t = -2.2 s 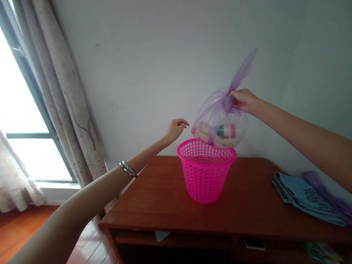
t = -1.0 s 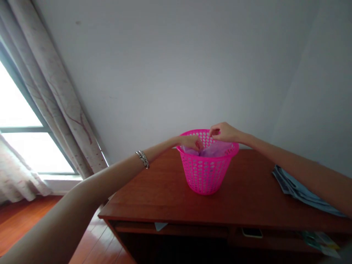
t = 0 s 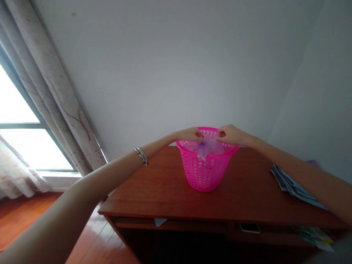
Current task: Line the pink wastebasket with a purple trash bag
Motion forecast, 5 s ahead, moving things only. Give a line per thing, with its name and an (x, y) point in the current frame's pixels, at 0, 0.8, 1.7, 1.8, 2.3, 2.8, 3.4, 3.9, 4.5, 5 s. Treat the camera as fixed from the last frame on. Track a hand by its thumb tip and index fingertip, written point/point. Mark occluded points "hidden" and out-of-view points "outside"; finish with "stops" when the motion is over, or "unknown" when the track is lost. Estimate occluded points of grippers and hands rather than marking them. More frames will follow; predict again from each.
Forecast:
purple trash bag with rubbish: (206, 149) (204, 148) (204, 147) (205, 146) (203, 145) (206, 141) (209, 136) (210, 149) (206, 160) (212, 158)
left hand: (201, 141)/(203, 141) (192, 134)/(197, 135) (192, 132)/(192, 132) (190, 131)/(192, 131) (198, 132)/(201, 134) (175, 126)/(179, 123) (168, 124)/(172, 123) (216, 159)/(229, 150) (179, 182)/(180, 181) (168, 161)/(172, 152)
right hand: (220, 139)/(222, 140) (214, 141)/(215, 141) (213, 138)/(212, 141) (216, 136)/(215, 139) (207, 138)/(209, 139) (228, 125)/(226, 126) (255, 118)/(255, 117) (248, 197)/(238, 205) (248, 181)/(242, 176) (255, 161)/(255, 156)

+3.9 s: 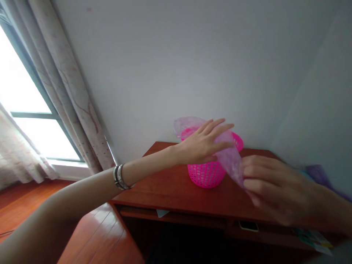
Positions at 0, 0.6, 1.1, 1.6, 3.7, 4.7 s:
purple trash bag with rubbish: (217, 145) (211, 157) (216, 155) (212, 152) (209, 158) (211, 160)
left hand: (222, 155)/(236, 147) (184, 175)/(185, 175) (174, 155)/(177, 147) (174, 148)/(181, 144) (173, 156)/(173, 154) (173, 160)/(174, 158)
right hand: (253, 191)/(243, 198) (251, 179)/(245, 174) (259, 161)/(258, 156) (253, 147)/(254, 137) (232, 170)/(233, 170) (238, 177)/(236, 176)

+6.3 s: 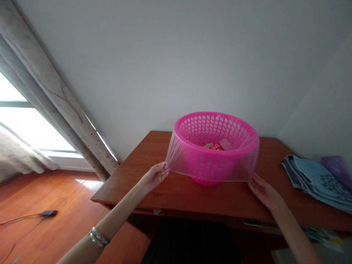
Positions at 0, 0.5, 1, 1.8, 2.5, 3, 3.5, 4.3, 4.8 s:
purple trash bag with rubbish: (213, 154) (214, 155) (215, 159) (217, 135) (218, 131) (214, 136) (215, 126) (224, 114) (225, 117)
left hand: (165, 166)/(166, 163) (166, 159)/(174, 157) (166, 173)/(165, 166) (163, 126)/(168, 113) (168, 109)/(168, 109) (178, 116)/(182, 115) (185, 100)/(178, 103) (143, 78)/(142, 79) (124, 62)/(129, 69)
right hand: (252, 180)/(252, 171) (251, 175)/(248, 172) (262, 187)/(268, 181) (285, 147)/(282, 131) (276, 115)/(277, 123) (248, 135)/(250, 135) (259, 111)/(259, 115) unknown

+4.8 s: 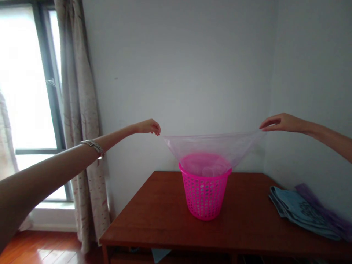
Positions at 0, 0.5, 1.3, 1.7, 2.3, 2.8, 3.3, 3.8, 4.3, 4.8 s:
purple trash bag with rubbish: (207, 155) (208, 156) (208, 163) (207, 163) (208, 129) (223, 146) (202, 227) (205, 196) (205, 198) (206, 203)
left hand: (160, 133)/(160, 134) (173, 149)/(180, 145) (189, 135)/(191, 139) (201, 133)/(200, 139) (193, 83)/(196, 89) (172, 41)/(180, 56) (180, 137)/(184, 148) (190, 135)/(191, 142) (192, 139)/(192, 147) (211, 153)/(210, 161)
right hand: (264, 129)/(261, 128) (249, 159)/(237, 152) (227, 139)/(230, 147) (217, 130)/(219, 140) unknown

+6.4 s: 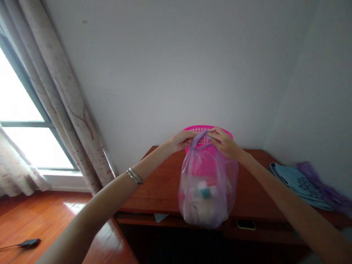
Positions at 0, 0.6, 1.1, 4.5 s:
purple trash bag with rubbish: (207, 185) (207, 188) (204, 191) (246, 133)
folded light blue cloth: (300, 186) (300, 186) (300, 186) (205, 151)
left hand: (200, 135)/(200, 137) (170, 149)/(167, 153) (201, 117)/(203, 118) unknown
right hand: (209, 139)/(203, 136) (250, 156)/(245, 155) (216, 121)/(211, 123) (202, 148)/(200, 147)

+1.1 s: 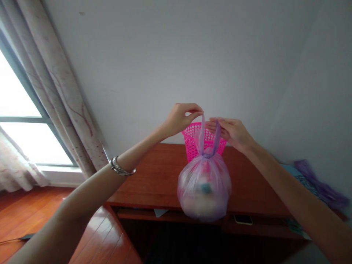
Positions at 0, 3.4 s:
purple trash bag with rubbish: (204, 187) (246, 131)
folded light blue cloth: (300, 181) (206, 150)
right hand: (217, 118)/(211, 120) (201, 146)/(200, 144)

